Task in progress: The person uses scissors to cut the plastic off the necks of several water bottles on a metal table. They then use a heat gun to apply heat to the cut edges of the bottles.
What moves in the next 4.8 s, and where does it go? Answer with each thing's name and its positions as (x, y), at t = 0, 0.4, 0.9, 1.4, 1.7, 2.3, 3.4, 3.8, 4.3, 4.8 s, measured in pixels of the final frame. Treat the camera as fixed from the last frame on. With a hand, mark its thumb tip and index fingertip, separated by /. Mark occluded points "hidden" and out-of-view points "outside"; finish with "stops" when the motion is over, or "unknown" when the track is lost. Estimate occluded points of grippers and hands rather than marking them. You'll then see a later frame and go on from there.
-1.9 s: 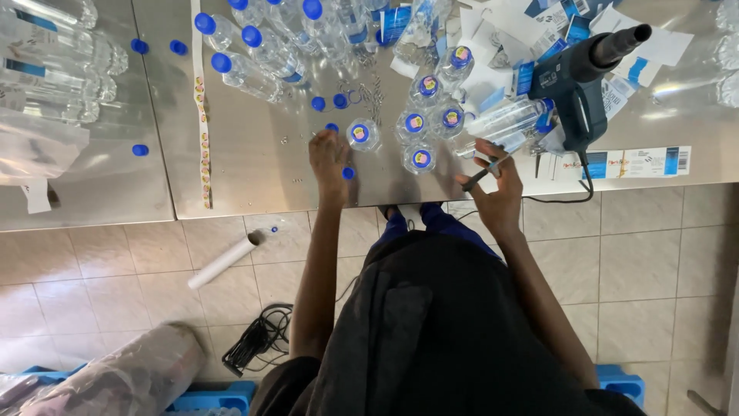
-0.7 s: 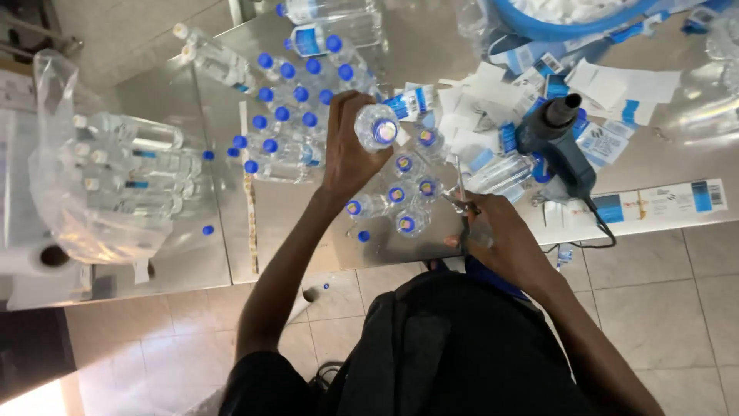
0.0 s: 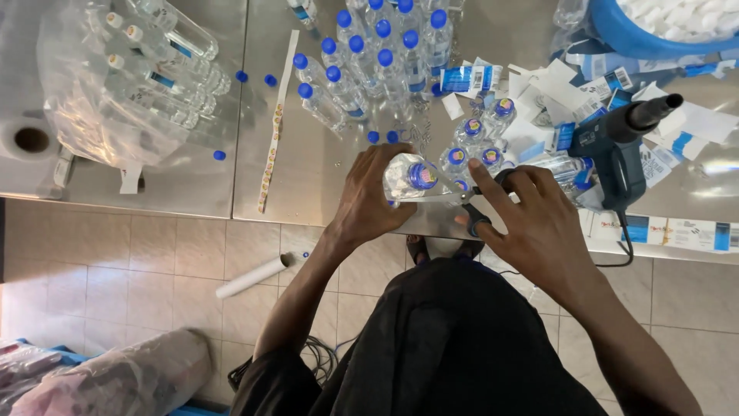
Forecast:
black-handled scissors: (464, 201) (468, 209) (463, 199) (489, 199) (468, 211) (485, 214) (501, 206) (516, 216) (508, 234) (497, 223)
clear bottle with stickered blue cap: (406, 179) (413, 195) (412, 192) (417, 177) (438, 202) (460, 204) (477, 225) (485, 230) (486, 256) (473, 215)
left hand: (408, 197)/(412, 150) (410, 222)/(421, 171) (411, 217)/(415, 164) (420, 206)/(412, 154) (444, 230)/(446, 168) (421, 191)/(429, 173) (445, 172)/(452, 181) (457, 183)/(462, 181) (466, 202)/(460, 198) (456, 187)/(456, 184)
right hand: (485, 215)/(472, 166) (486, 225)/(469, 181) (483, 214)/(473, 180) (471, 229)/(485, 175) (440, 245)/(449, 171) (451, 225)/(475, 187) (499, 242)/(472, 211) (490, 247)/(487, 211) (497, 275)/(487, 238) (472, 246)/(492, 201)

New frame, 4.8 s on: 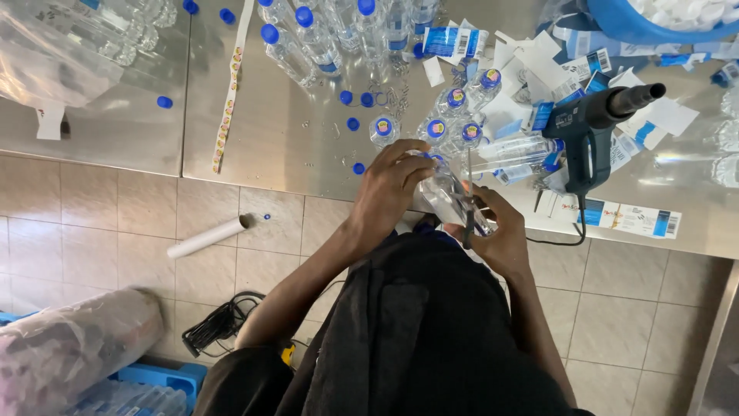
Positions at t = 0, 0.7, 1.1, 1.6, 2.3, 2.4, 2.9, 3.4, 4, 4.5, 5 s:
black-handled scissors: (470, 206) (475, 205) (490, 196) (484, 204) (454, 223) (463, 217) (463, 217) (430, 211) (484, 168) (476, 136) (512, 165)
clear bottle with stickered blue cap: (448, 196) (453, 214) (462, 199) (469, 183) (438, 212) (448, 202) (448, 204) (410, 198) (389, 169) stops
clear bottle with stickered blue cap: (468, 136) (468, 136) (468, 136) (468, 136) (468, 136) (468, 136) (468, 136) (468, 136) (468, 136) (466, 137) (478, 159)
left hand: (433, 166)/(433, 162) (421, 192)/(424, 189) (410, 156)/(420, 145) (434, 150)/(440, 166) (429, 146)/(431, 156) (412, 141)/(419, 144) (374, 141)/(387, 128) (422, 224)/(395, 166) (401, 184)/(388, 150) (356, 148)/(353, 144) (474, 207)/(466, 176)
right hand: (443, 228)/(467, 182) (441, 227)/(453, 194) (453, 218)/(478, 179) (454, 207)/(489, 179) (439, 236)/(452, 197) (443, 227)/(462, 188) (441, 233)/(461, 190) (409, 219)/(424, 185) (460, 167)/(499, 145) (452, 145)/(475, 117) (476, 173)/(508, 149)

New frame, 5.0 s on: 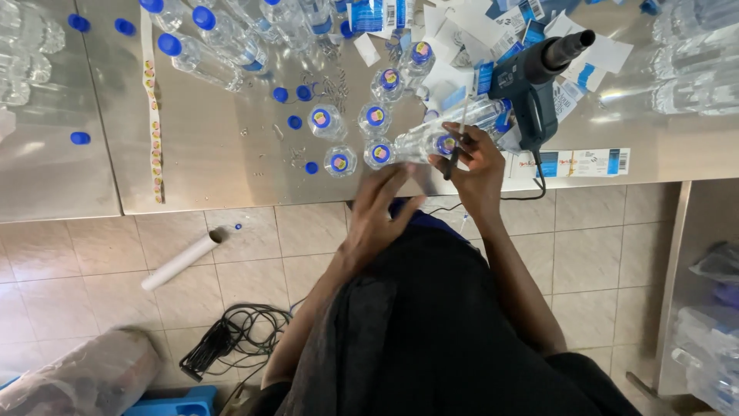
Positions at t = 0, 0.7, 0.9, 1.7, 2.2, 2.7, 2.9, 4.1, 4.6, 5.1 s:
black-handled scissors: (457, 143) (487, 233) (494, 242) (455, 250) (513, 204) (443, 228) (426, 233) (429, 152) (447, 141) (451, 182)
clear bottle with stickered blue cap: (423, 144) (417, 207) (410, 212) (394, 222) (370, 216) (385, 237) (384, 240) (365, 224) (390, 196) (378, 225)
left hand: (428, 196)/(412, 167) (431, 227)/(427, 180) (424, 234)/(417, 185) (401, 246)/(404, 195) (372, 241)/(379, 187) (394, 267)/(402, 213) (391, 272)/(402, 219) (376, 222)/(410, 195) (427, 192)/(402, 149) (409, 223)/(415, 196)
right hand: (424, 158)/(451, 128) (498, 276)/(488, 213) (518, 278)/(491, 215) (455, 300)/(445, 236) (490, 265)/(465, 217) (427, 240)/(426, 213) (425, 231)/(414, 221) (409, 161)/(422, 138) (421, 157)/(437, 135) (447, 180)/(433, 165)

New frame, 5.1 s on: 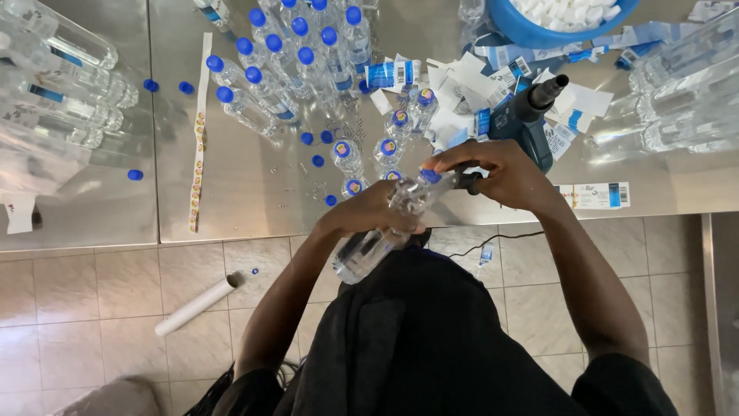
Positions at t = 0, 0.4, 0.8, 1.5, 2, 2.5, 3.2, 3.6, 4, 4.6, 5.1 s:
black-handled scissors: (453, 183) (423, 212) (432, 197) (482, 102) (405, 137) (419, 123) (485, 211) (471, 212) (459, 188) (442, 184) (497, 151)
clear bottle with stickered blue cap: (390, 225) (390, 250) (430, 262) (344, 227) (355, 209) (362, 196) stops
clear bottle with stickered blue cap: (398, 125) (398, 125) (398, 125) (398, 125) (398, 125) (402, 109) (390, 160) (381, 171) (382, 169) (381, 170) (393, 185)
left hand: (418, 225)/(424, 205) (415, 263)/(415, 247) (424, 286)/(442, 249) (368, 228)/(340, 210) (376, 202)/(343, 193) (370, 211)/(313, 187) (382, 161)/(397, 125) (382, 169)/(386, 137) (379, 157)/(385, 133) (373, 161)/(381, 134) (402, 212)/(392, 155)
right hand: (450, 183)/(436, 167) (451, 208)/(410, 192) (428, 203)/(421, 185) (467, 117)/(477, 105) (403, 139)/(389, 119) (412, 131)/(414, 110) (474, 251)/(493, 216) (463, 245)/(480, 214) (446, 213)/(472, 195) (430, 212)/(458, 204) (456, 170)/(457, 133)

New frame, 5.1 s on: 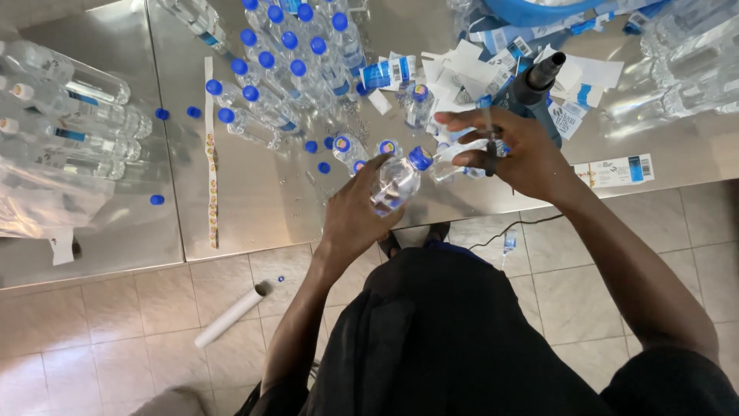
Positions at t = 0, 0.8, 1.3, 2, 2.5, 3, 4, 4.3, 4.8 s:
black-handled scissors: (491, 141) (472, 208) (481, 194) (422, 90) (443, 73) (428, 90) (485, 164) (473, 200) (496, 190)
clear bottle with stickered blue cap: (393, 185) (397, 256) (424, 236) (325, 239) (319, 191) (336, 170) stops
clear bottle with stickered blue cap: (419, 105) (419, 105) (419, 105) (419, 105) (419, 105) (417, 106) (424, 203) (419, 215) (407, 192)
left hand: (406, 211)/(389, 155) (409, 288)/(430, 238) (435, 273)/(434, 218) (360, 241)/(318, 208) (338, 193)/(311, 177) (353, 182)/(326, 149) (435, 228)/(434, 163) (428, 245)/(430, 181) (422, 218)/(409, 172)
right hand: (451, 164)/(449, 127) (455, 229)/(444, 220) (466, 211)/(467, 215) (410, 115)/(412, 103) (422, 81)/(419, 65) (414, 106)/(424, 83) (462, 192)/(456, 175) (473, 210)/(457, 199) (480, 211)/(490, 181)

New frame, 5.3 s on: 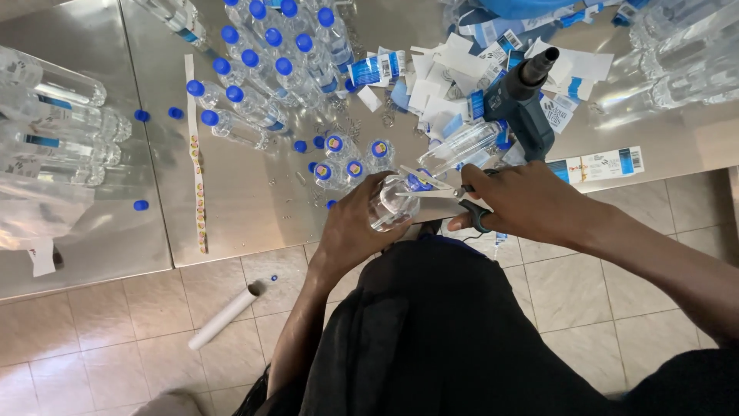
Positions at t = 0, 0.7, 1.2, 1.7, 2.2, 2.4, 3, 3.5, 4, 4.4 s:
black-handled scissors: (455, 193) (496, 169) (475, 165) (487, 175) (503, 147) (480, 142) (449, 165) (473, 147) (433, 195) (445, 194)
clear bottle with stickered blue cap: (395, 202) (404, 193) (412, 204) (414, 214) (414, 187) (407, 187) (407, 192) (393, 179) (399, 189) (388, 203)
left hand: (414, 223)/(395, 173) (418, 213)/(395, 168) (423, 220)/(407, 180) (438, 223)/(418, 184) (433, 204)/(403, 168) (437, 204)/(405, 181) (434, 214)/(407, 187) (418, 202)/(392, 183) (428, 206)/(398, 189) (413, 193)/(399, 183)
right hand: (459, 222)/(477, 192) (461, 187)/(470, 161) (457, 195)/(459, 186) (471, 196)/(472, 194) (466, 168)/(470, 155) (441, 147)/(436, 121) (445, 159)/(433, 151) (426, 153)/(428, 136) (434, 157)/(416, 164) (442, 170)/(433, 165)

